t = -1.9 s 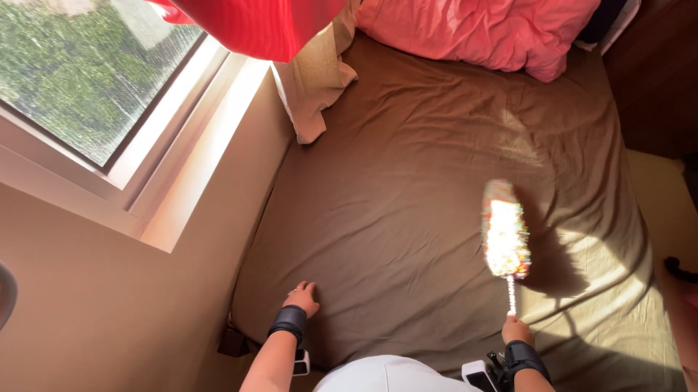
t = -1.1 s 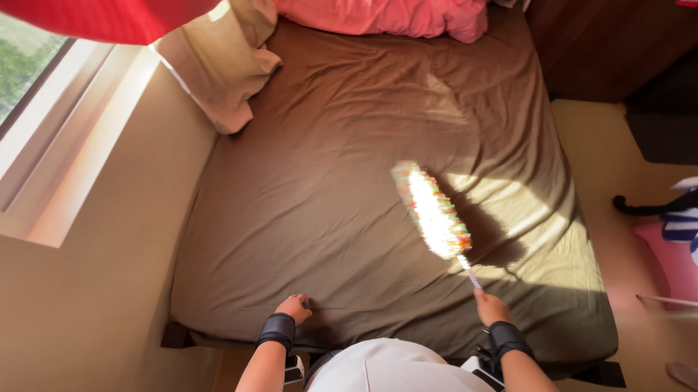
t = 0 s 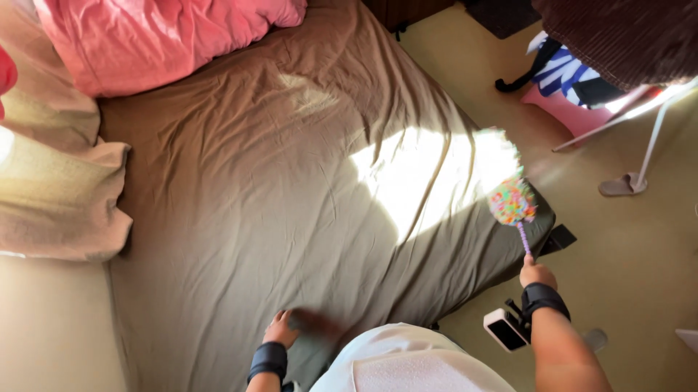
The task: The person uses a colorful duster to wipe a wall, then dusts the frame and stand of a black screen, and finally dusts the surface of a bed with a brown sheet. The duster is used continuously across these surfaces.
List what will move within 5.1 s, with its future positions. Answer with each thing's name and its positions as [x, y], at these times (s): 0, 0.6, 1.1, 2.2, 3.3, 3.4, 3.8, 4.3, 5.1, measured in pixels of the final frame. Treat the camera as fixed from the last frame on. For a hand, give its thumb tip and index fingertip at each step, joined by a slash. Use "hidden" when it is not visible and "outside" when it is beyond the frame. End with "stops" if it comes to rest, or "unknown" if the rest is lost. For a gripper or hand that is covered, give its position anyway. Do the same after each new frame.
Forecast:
multicolored fluffy duster with striped handle: [507, 191] [399, 242] [448, 192] [480, 179] [509, 147] [480, 146] [383, 203] [384, 184] [462, 129]
left hand: [300, 330]/[293, 306] [338, 287]/[339, 275] [349, 289]/[346, 278] [373, 274]/[364, 264] [367, 286]/[357, 274] [366, 286]/[356, 274] [333, 297]/[326, 283] [284, 331]/[278, 313] [316, 336]/[292, 319]
right hand: [521, 254]/[526, 271] [487, 285]/[499, 291] [511, 251]/[516, 259] [543, 230]/[546, 236] [527, 220]/[527, 231] [513, 219]/[512, 227] [463, 234]/[470, 240] [444, 241]/[450, 247] [481, 187]/[487, 199]

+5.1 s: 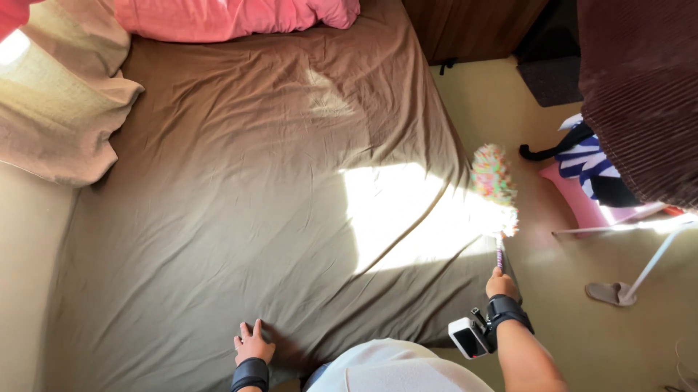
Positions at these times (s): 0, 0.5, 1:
multicolored fluffy duster with striped handle: [496, 201] [302, 283] [442, 178]
left hand: [272, 345]/[258, 317] [327, 341]/[322, 321] [312, 318]/[300, 318]
right hand: [494, 266]/[496, 280] [396, 284]/[396, 278] [457, 247]/[459, 245]

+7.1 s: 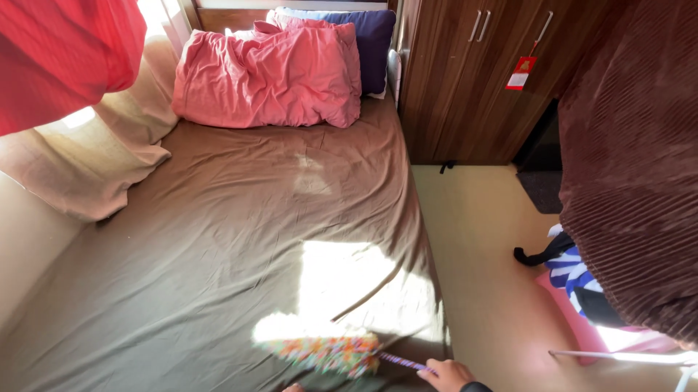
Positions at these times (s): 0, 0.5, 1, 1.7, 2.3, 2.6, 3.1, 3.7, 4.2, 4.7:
multicolored fluffy duster with striped handle: [330, 348] [383, 282] [450, 269] [449, 262] [407, 375] [407, 264] [429, 250] [413, 198] [399, 232] [348, 142]
right hand: [421, 370]/[434, 371] [442, 338]/[445, 338] [516, 298]/[519, 304] [511, 285]/[512, 288] [477, 320]/[483, 316] [477, 248]/[481, 251] [490, 231]/[492, 233] [472, 189]/[476, 191] [433, 187]/[436, 186] [390, 148]/[394, 152]

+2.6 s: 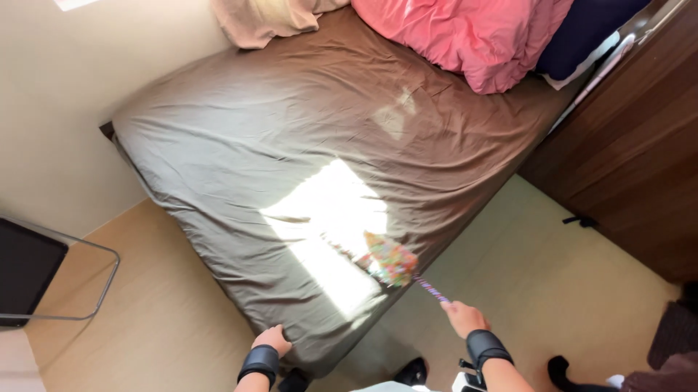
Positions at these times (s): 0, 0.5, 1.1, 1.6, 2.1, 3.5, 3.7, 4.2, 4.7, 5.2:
multicolored fluffy duster with striped handle: [375, 254] [399, 260] [450, 215] [396, 225] [461, 123] [364, 208] [366, 162] [344, 227] [387, 137] [366, 219]
left hand: [291, 341]/[285, 326] [331, 360]/[296, 339] [350, 340]/[323, 331] [386, 266]/[379, 267] [397, 288]/[390, 291] [385, 261]/[367, 250] [366, 267]/[353, 269] [352, 257]/[334, 245] [350, 266]/[331, 257] [370, 258]/[357, 255]
right hand: [445, 303]/[452, 311] [472, 302]/[479, 308] [518, 257]/[524, 265] [473, 219]/[481, 221] [498, 158]/[501, 166] [433, 188]/[438, 190] [432, 164]/[436, 167] [415, 212]/[421, 214] [434, 167]/[438, 174] [425, 184]/[430, 186]

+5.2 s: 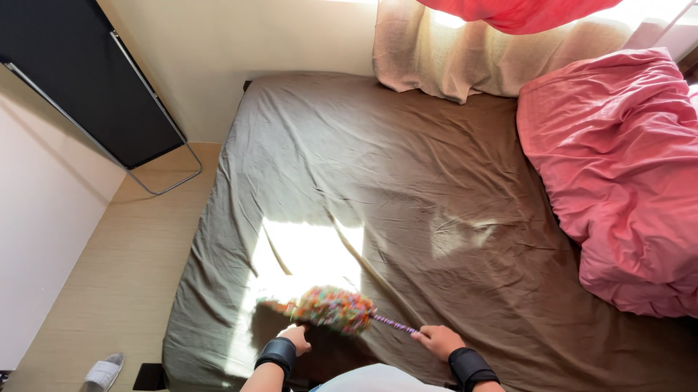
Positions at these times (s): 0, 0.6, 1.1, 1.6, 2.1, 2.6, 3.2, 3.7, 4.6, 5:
multicolored fluffy duster with striped handle: [330, 308] [539, 254] [375, 294] [453, 239] [359, 293] [366, 264] [439, 246] [358, 288] [400, 265] [396, 260]
left hand: [307, 344]/[305, 329] [323, 359]/[321, 346] [346, 338]/[341, 321] [315, 349]/[313, 338] [307, 352]/[308, 340] [290, 361]/[285, 349] [289, 357]/[283, 356] [323, 342]/[318, 318] [337, 355]/[323, 335] [344, 330]/[337, 316]
right hand: [414, 333]/[423, 339] [515, 306]/[518, 320] [457, 318]/[466, 322] [478, 310]/[484, 318] [431, 336]/[441, 340] [423, 330]/[431, 333] [468, 317]/[475, 324] [440, 322]/[446, 324] [473, 309]/[475, 309] [466, 306]/[467, 303]

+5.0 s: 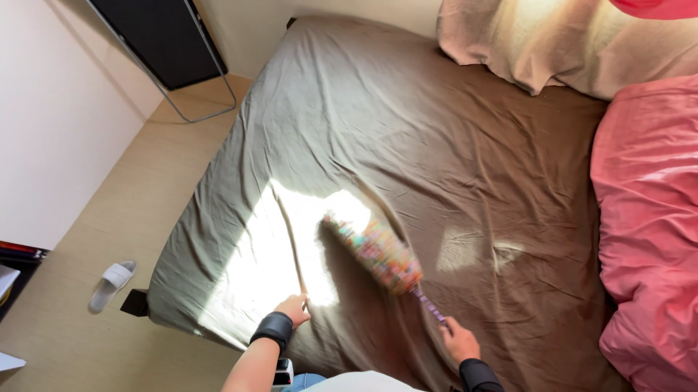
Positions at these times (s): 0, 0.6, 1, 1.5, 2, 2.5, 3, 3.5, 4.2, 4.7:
multicolored fluffy duster with striped handle: [383, 256] [305, 210] [384, 177] [274, 219] [451, 209] [321, 230] [481, 254] [345, 288] [463, 249] [448, 253]
left hand: [309, 314]/[308, 297] [290, 253]/[292, 245] [290, 258]/[290, 230] [290, 265]/[291, 251] [289, 257]/[287, 237] [292, 264]/[291, 257] [290, 303]/[286, 300] [295, 318]/[294, 308] [303, 323]/[302, 309] [299, 309]/[302, 295]
right hand: [442, 325]/[445, 321] [357, 273]/[362, 276] [394, 246]/[399, 255] [335, 275]/[343, 282] [428, 277]/[430, 289] [372, 295]/[381, 305] [470, 322]/[471, 334] [414, 337]/[425, 342] [475, 334]/[476, 345] [459, 331]/[459, 342]

